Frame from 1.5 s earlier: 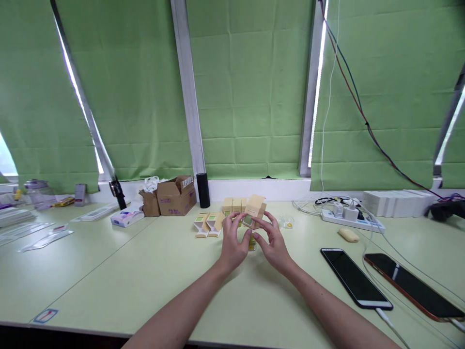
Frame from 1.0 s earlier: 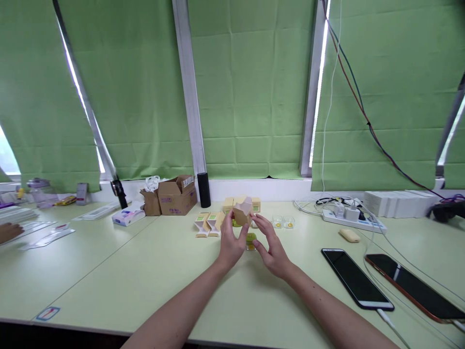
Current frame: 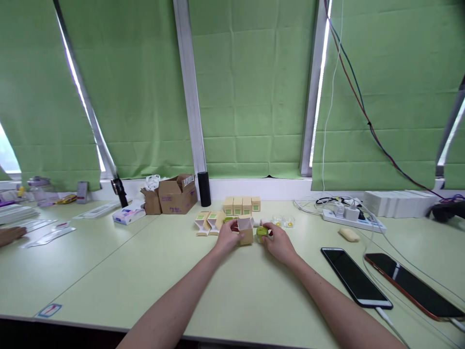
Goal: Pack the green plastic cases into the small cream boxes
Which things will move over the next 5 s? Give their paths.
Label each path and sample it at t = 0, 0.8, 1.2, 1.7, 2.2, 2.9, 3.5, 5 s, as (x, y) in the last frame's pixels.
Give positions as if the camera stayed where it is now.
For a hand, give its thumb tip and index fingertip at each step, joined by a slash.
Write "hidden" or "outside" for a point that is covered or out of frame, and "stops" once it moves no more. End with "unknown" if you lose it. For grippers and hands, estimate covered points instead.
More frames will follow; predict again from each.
small cream cardboard box: (246, 233) (249, 238) (249, 242) (250, 244) (252, 244) stops
green plastic case: (262, 234) (263, 233) (264, 233) (264, 233) (268, 224) (258, 224) (255, 231) (253, 239)
left hand: (244, 236)/(243, 223) (244, 225)/(246, 224) (246, 226)/(246, 221) (241, 235)/(246, 222) (240, 238)/(247, 223) stops
right hand: (265, 238)/(262, 227) (266, 239)/(264, 231) (266, 239)/(263, 230) (268, 239)/(263, 227) (270, 228)/(269, 218) (261, 230)/(259, 219) (260, 238)/(256, 229) (257, 233)/(253, 237)

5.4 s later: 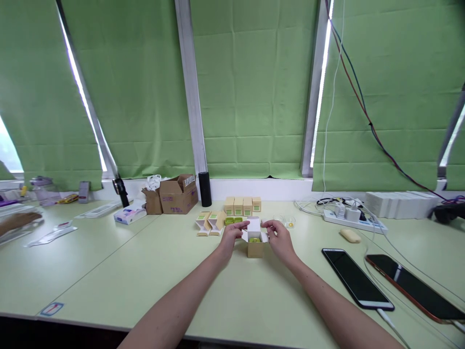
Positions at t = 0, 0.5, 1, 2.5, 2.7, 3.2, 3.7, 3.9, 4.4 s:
left hand: (242, 236)/(250, 225) (243, 236)/(250, 224) (249, 235)/(249, 225) (252, 237)/(248, 225) stops
right hand: (269, 229)/(264, 228) (267, 230)/(265, 226) (268, 234)/(266, 225) (260, 232)/(263, 226) stops

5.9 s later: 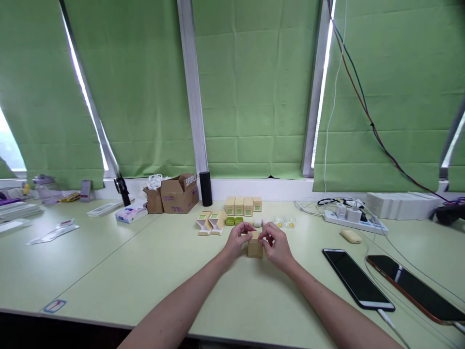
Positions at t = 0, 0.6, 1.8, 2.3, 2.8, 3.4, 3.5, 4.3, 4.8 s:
small cream cardboard box: (255, 245) (256, 245) (257, 242) (259, 239) (260, 237) (261, 236) (261, 236) (261, 198) (263, 206)
left hand: (253, 236)/(252, 231) (254, 239)/(253, 231) (251, 234)/(253, 225) (247, 231)/(249, 225) (245, 231)/(246, 227) (251, 234)/(253, 222) (257, 238)/(258, 221) (255, 204)/(262, 194) (260, 212)/(264, 205)
right hand: (263, 241)/(262, 242) (263, 243)/(262, 245) (262, 241)/(259, 229) (270, 237)/(267, 224) (273, 237)/(269, 230) (272, 246)/(268, 242) (272, 245)/(268, 243) stops

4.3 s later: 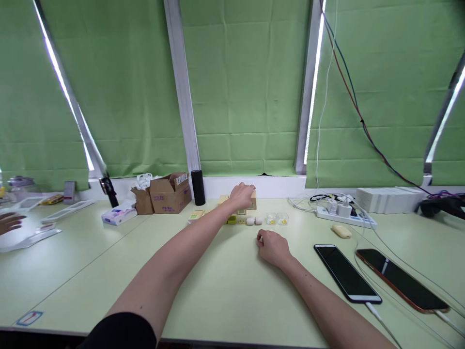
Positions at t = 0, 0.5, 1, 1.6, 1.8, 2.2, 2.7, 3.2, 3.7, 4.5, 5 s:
green plastic case: (232, 220) (232, 220) (232, 220) (232, 220) (232, 220) (232, 220) (232, 220) (232, 221) (233, 228) (249, 229) (249, 228)
left hand: (247, 203)/(254, 192) (253, 210)/(257, 203) (258, 217)/(258, 211) (259, 216)/(257, 208) (259, 216)/(257, 207) (258, 215)/(256, 205) (231, 213)/(233, 211) (228, 226)/(229, 222) (230, 233)/(231, 232) (241, 235)/(244, 229) (243, 234)/(248, 225)
right hand: (262, 243)/(260, 242) (261, 244)/(259, 241) (260, 244)/(259, 241) (260, 244)/(258, 241) (260, 244)/(258, 241) (260, 244)/(258, 241) (260, 244)/(258, 241) (260, 245)/(257, 241) (259, 245)/(257, 242) (254, 236)/(250, 223) (253, 235)/(252, 219)

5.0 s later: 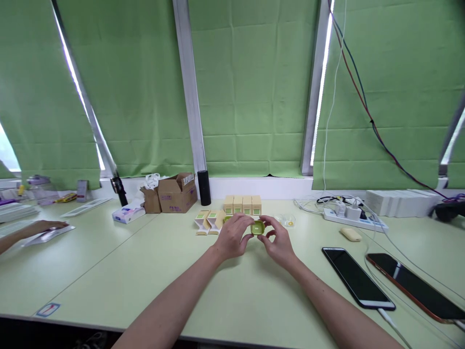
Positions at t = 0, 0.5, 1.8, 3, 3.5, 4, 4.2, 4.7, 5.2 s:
green plastic case: (257, 228) (257, 224) (255, 226) (237, 221) (238, 220) (243, 222) (245, 223) (250, 228) (250, 229)
small metal pin: hidden hidden hidden hidden hidden hidden (247, 246) (259, 226) (260, 223)
left hand: (251, 234)/(257, 225) (251, 230)/(253, 220) (245, 228)/(256, 217) (236, 229)/(236, 216) (236, 228)/(237, 215) (240, 231)/(242, 216) (242, 232)/(244, 218) (248, 238)/(249, 223) (249, 238)/(249, 223)
right hand: (261, 235)/(260, 219) (260, 234)/(262, 216) (258, 234)/(259, 223) (258, 236)/(252, 232) (252, 231)/(249, 231) (256, 242)/(251, 247) (255, 246)/(244, 246) (262, 224)/(260, 229) (265, 224)/(265, 224)

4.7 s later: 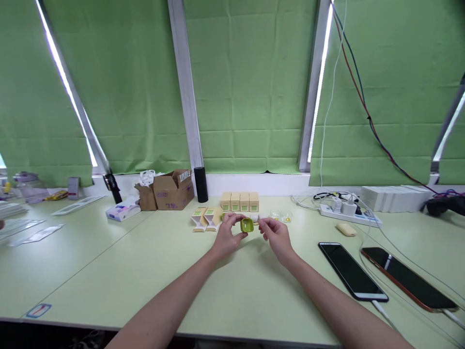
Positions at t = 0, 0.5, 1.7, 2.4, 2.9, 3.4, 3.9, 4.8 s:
small metal pin: (256, 223) (258, 220) (252, 230) hidden hidden hidden (247, 226) (247, 227)
left hand: (245, 234)/(247, 220) (247, 235)/(247, 220) (250, 240)/(253, 225) (249, 241)/(254, 225) (248, 239)/(254, 223) (250, 237)/(251, 217) (247, 226)/(247, 226) (248, 226)/(248, 230)
right hand: (260, 221)/(258, 226) (262, 221)/(262, 221) (258, 230)/(253, 231) (258, 231)/(254, 235) (259, 233)/(252, 231) (259, 234)/(251, 218) (258, 232)/(254, 220) (258, 234)/(253, 222)

